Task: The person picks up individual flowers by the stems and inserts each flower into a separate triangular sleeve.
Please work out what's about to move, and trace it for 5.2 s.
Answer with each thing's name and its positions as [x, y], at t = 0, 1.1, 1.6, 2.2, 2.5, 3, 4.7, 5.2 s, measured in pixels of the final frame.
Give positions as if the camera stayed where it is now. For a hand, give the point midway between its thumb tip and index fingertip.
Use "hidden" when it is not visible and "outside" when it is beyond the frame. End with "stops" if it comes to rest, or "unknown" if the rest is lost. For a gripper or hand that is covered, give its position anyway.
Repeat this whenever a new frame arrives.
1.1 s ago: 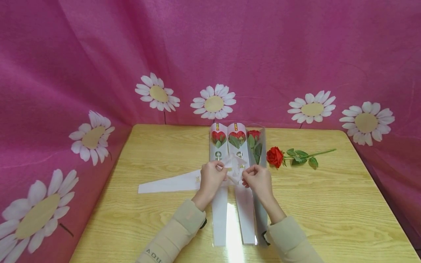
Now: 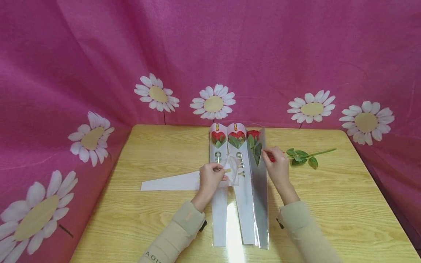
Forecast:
right hand: [263, 151] [286, 157] [285, 157] [284, 158] [284, 158] [283, 152] unknown

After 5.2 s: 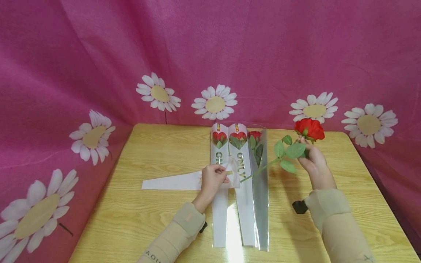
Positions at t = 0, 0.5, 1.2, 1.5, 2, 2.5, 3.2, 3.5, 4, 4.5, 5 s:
white triangular flower sleeve: [194, 181] [194, 181] [194, 180] [196, 181] [194, 184] [197, 185] [199, 186] [200, 187] [200, 188] [200, 188] [199, 184]
red rose with stem: hidden [293, 142] [292, 135] [281, 137] [276, 142] [266, 147] [254, 153] [252, 155] [250, 157] [248, 159] [246, 162]
left hand: [228, 170] [229, 170] [232, 169] [234, 168] [237, 165] [240, 163] [242, 160] [242, 159] stops

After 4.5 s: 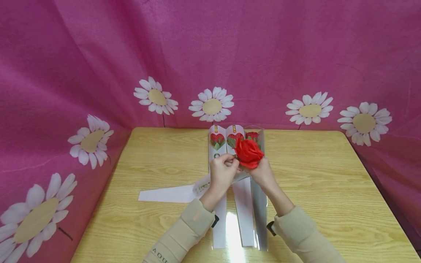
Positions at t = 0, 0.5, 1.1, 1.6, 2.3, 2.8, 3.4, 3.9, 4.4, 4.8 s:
white triangular flower sleeve: [198, 189] [197, 185] [199, 184] [207, 184] [201, 178] [203, 180] [202, 179] [200, 177] [177, 180] [175, 183]
red rose with stem: [245, 159] [243, 162] [240, 157] [234, 146] [226, 144] [225, 144] [220, 148] [218, 150] [216, 157] [214, 161]
left hand: [238, 158] [238, 157] [233, 150] [223, 141] [215, 137] [216, 137] [217, 138] [218, 137] stops
right hand: [245, 158] [244, 158] [251, 150] [249, 145] [241, 141] [241, 133] [225, 148] [224, 151] [223, 153] [223, 154]

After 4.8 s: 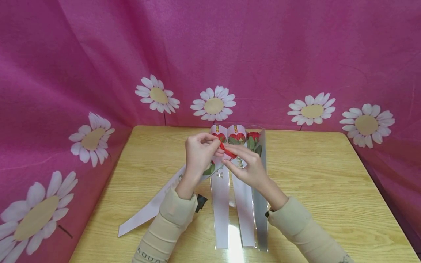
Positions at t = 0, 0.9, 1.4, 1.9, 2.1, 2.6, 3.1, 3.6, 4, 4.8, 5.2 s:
white triangular flower sleeve: [176, 183] [175, 183] [202, 181] [203, 182] [204, 182] [206, 182] [205, 184] [205, 184] [205, 184] [203, 185] [184, 183]
red rose with stem: [216, 161] [213, 165] [220, 161] [223, 161] [224, 162] [227, 162] [227, 159] [227, 160] [227, 161] [220, 164] [217, 168]
left hand: [222, 139] [222, 141] [224, 142] [227, 144] [229, 146] [230, 147] [229, 146] [228, 146] stops
right hand: [225, 154] [225, 157] [233, 145] [235, 143] [234, 143] [232, 142] [233, 137] [231, 138] [232, 135] [230, 152] [229, 155]

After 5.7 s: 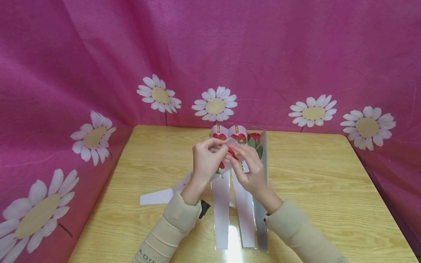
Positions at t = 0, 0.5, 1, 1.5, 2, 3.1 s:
white triangular flower sleeve: [185, 183] [189, 182] [190, 179] [195, 180] [192, 176] [191, 176]
red rose with stem: [220, 168] [222, 167] [224, 164] [216, 163] [216, 155] [197, 141]
left hand: [229, 143] [231, 145] [232, 145] [210, 151] [199, 160] [190, 156]
right hand: [235, 153] [232, 167] [218, 176] [217, 173] [218, 166] unknown

